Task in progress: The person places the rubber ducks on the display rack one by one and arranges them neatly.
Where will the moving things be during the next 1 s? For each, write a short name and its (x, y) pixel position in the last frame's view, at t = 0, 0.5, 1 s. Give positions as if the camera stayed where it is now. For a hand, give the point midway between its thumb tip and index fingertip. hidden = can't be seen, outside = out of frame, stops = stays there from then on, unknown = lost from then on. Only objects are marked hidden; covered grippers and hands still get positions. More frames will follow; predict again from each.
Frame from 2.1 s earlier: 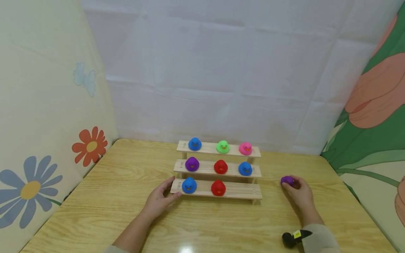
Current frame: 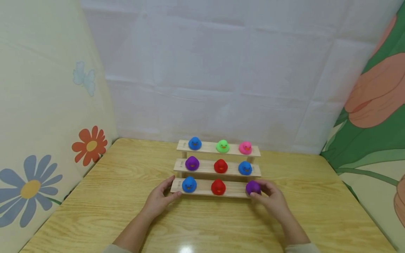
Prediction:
purple rubber duck: (253, 188) (246, 188) (245, 188)
right hand: (239, 185) (232, 186) (230, 187)

